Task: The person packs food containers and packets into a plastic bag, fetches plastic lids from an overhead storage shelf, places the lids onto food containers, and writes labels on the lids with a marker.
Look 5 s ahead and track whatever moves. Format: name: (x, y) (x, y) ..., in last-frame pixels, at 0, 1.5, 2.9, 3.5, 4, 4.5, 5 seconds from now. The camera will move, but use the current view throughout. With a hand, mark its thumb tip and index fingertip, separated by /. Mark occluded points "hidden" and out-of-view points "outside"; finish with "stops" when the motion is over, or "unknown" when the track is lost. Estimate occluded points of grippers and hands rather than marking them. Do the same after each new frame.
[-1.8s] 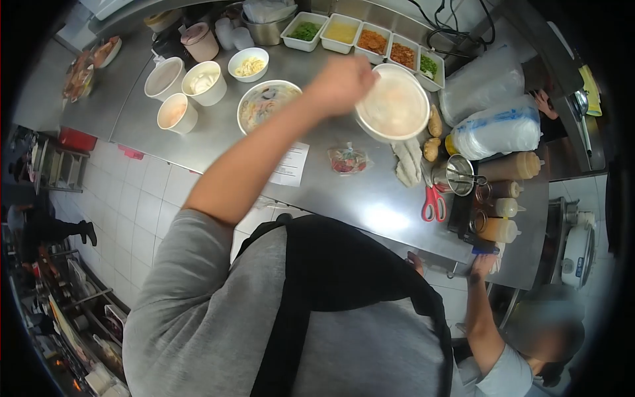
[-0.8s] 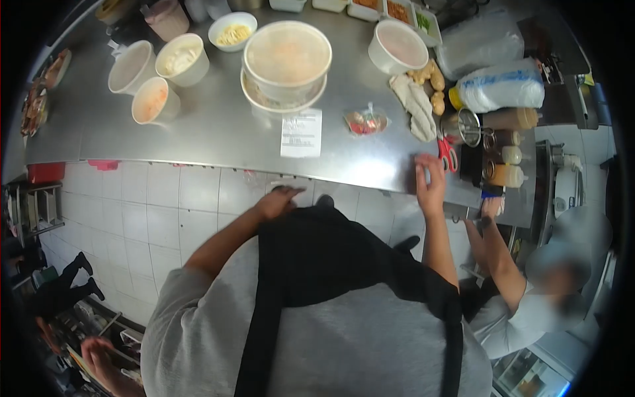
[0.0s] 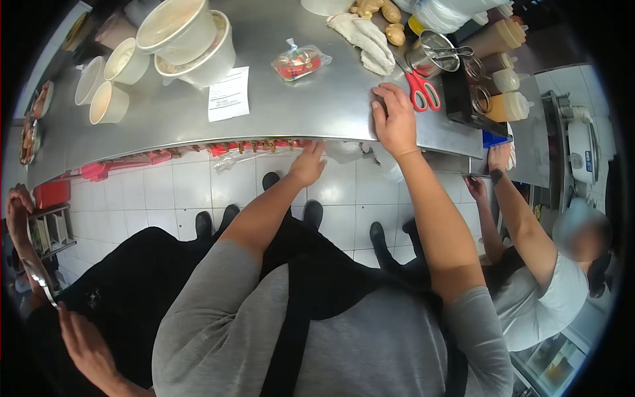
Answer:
red carrier bag: hidden hidden (450, 247) (429, 272) (410, 284) (420, 282) (418, 277)
left hand: (324, 159)/(323, 138) (350, 116)/(347, 109) (467, 204)/(467, 197) (419, 277)/(425, 266) (404, 284)/(410, 277) (413, 270)/(416, 270) (414, 271)/(417, 268)
right hand: (376, 105)/(376, 91) (377, 110)/(383, 95) (451, 293)/(467, 285) (434, 282)/(447, 279) (411, 291)/(428, 288) (426, 284)/(435, 283) (427, 275)/(433, 275)

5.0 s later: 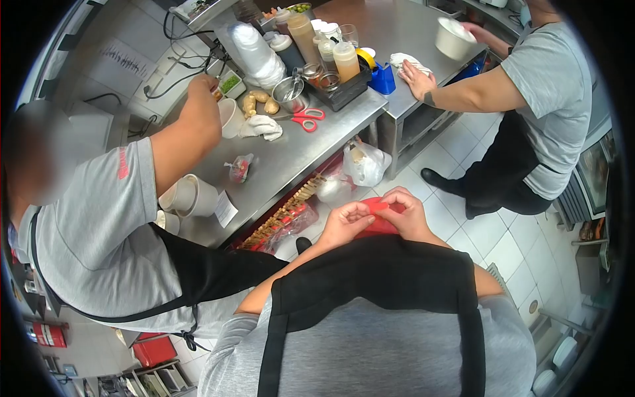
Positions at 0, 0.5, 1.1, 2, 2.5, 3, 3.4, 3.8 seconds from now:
red carrier bag: (376, 218) (368, 219) (365, 218) (356, 203) (348, 198) (369, 192) (351, 193) (341, 218)
left hand: (371, 217)/(372, 213) (362, 210)/(357, 195) (355, 201)/(355, 199) (310, 187)/(315, 186) (352, 185)/(350, 186) (349, 198)/(336, 183) (322, 195)/(318, 184) (303, 207)/(297, 204)
right hand: (377, 211)/(384, 207) (368, 206)/(374, 202) (363, 193)/(364, 193) (379, 224)/(383, 218) (377, 207)/(378, 195) (380, 203)/(376, 190) (365, 206)/(361, 180) (367, 218)/(355, 183)

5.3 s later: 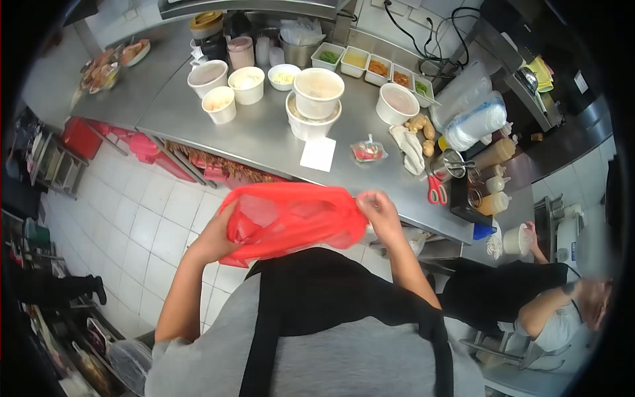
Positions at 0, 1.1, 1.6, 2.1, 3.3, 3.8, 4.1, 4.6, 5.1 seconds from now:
white lidded tub of pale food: (319, 91) (359, 85) (330, 71) (304, 73) (290, 82) stops
wide white lidded bowl of mixed food: (313, 120) (330, 106) (297, 94) (286, 98) (287, 112) stops
red carrier bag: (293, 218) (271, 53) (281, 131) (278, 126) (268, 121) stops
white paper receipt: (319, 154) (319, 154) (319, 154) (319, 154) (319, 154) (316, 153) (317, 167) (334, 197) (282, 206)
small clear bag of condiments: (368, 152) (368, 152) (368, 152) (368, 152) (368, 152) (368, 152) (368, 152) (367, 150) (369, 165)
left hand: (247, 246)/(239, 199) (238, 75)/(213, 38) (275, 135)/(268, 90) (265, 131)/(257, 86) (220, 146)/(229, 131) (256, 170)/(268, 158) (301, 179)/(309, 167) (337, 195)/(337, 187) (282, 206)/(282, 197)
right hand: (359, 204)/(359, 198) (354, 117)/(353, 115) (326, 103)/(320, 104) (303, 101)/(297, 96) (331, 158)/(344, 151) (322, 154)/(338, 148) (328, 177)/(338, 170) (378, 156)/(382, 147) (383, 153)/(389, 138)

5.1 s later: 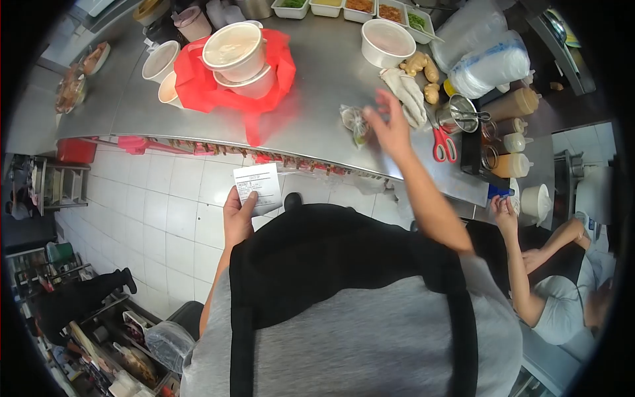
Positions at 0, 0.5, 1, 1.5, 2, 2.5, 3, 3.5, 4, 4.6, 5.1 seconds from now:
white paper receipt: (258, 189) (243, 149) (240, 142) (197, 162) (172, 208) (264, 147) (382, 186) (408, 204) (448, 179) (341, 137) (244, 56)
small clear bag of condiments: (355, 124) (403, 126) (479, 135) (146, 46) (155, 58) stops
strip of clear tape: hidden hidden hidden hidden hidden hidden hidden (513, 194) (492, 207) (332, 115) hidden
left hand: (254, 194)/(253, 183) (249, 157)/(255, 146) (244, 150)/(251, 142) (198, 170)/(200, 163) (171, 213)/(171, 208) (257, 154)/(256, 120) (381, 189)/(388, 158) (415, 212)/(413, 185) (456, 187)/(456, 172) (339, 147)/(339, 130) (210, 44)/(226, 28)
right hand: (368, 111)/(375, 91) (392, 129)/(407, 116) (483, 149)/(479, 135) (135, 51)/(147, 40) (160, 51)/(159, 40) (397, 136)/(405, 135) (518, 176)/(512, 182) (518, 200)/(514, 197) (493, 213)/(491, 210) (355, 146)/(369, 96) (240, 49)/(262, 18)

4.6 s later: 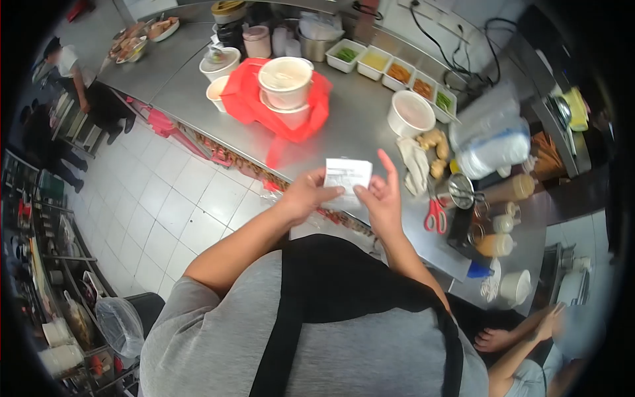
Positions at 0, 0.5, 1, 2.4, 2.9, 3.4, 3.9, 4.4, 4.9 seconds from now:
red carrier bag: (271, 117) (271, 117) (271, 117) (385, 73) (576, 262) (558, 202) (543, 195) (550, 180) (550, 180)
white paper receipt: (347, 182) (294, 89) (294, 97) (425, 76) hidden hidden hidden hidden hidden
left hand: (343, 186)/(348, 173) (272, 67)/(288, 59) (248, 66)/(237, 40) (229, 10)/outside (332, 65)/(336, 54) (401, 121)/(397, 105) (401, 144)/(395, 122) (218, 113)/(212, 120) (211, 96)/(212, 103)
right hand: (356, 189)/(380, 152) (292, 81)/(317, 62) (316, 123)/(337, 109) unknown

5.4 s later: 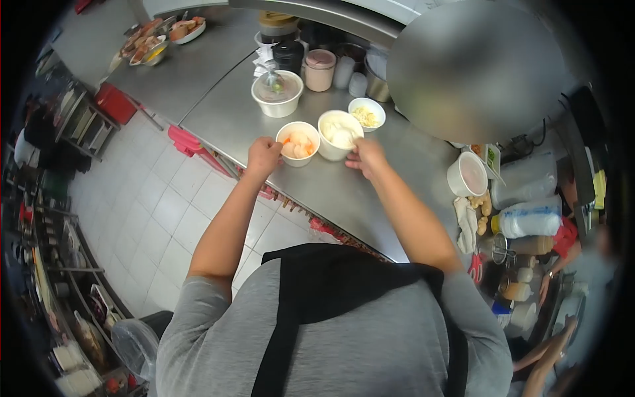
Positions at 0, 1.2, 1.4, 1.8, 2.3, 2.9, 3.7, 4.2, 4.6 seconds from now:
small clear bag of condiments: (274, 83) (274, 83) (274, 83) (274, 83) (274, 83) (274, 83) (274, 83) (290, 115) (334, 146)
paper cup of orange food: (298, 143) (391, 171) stops
paper cup of white food: (339, 134) (434, 205) stops
white lidded tub of brownish food: (278, 93) (278, 93) (278, 93) (278, 93) (278, 93) (278, 93) (278, 93) (294, 123) (337, 147)
left hand: (281, 142)/(280, 152) (288, 145)/(284, 140) (280, 142)/(275, 135) (256, 136)/(247, 127) (255, 135)/(247, 127) (256, 136)/(247, 127) (246, 92)/(244, 103) (274, 130)/(275, 132) (304, 151)/(301, 151)
right hand: (353, 139)/(350, 143) (457, 244)/(450, 251) (508, 215)/(505, 213) unknown

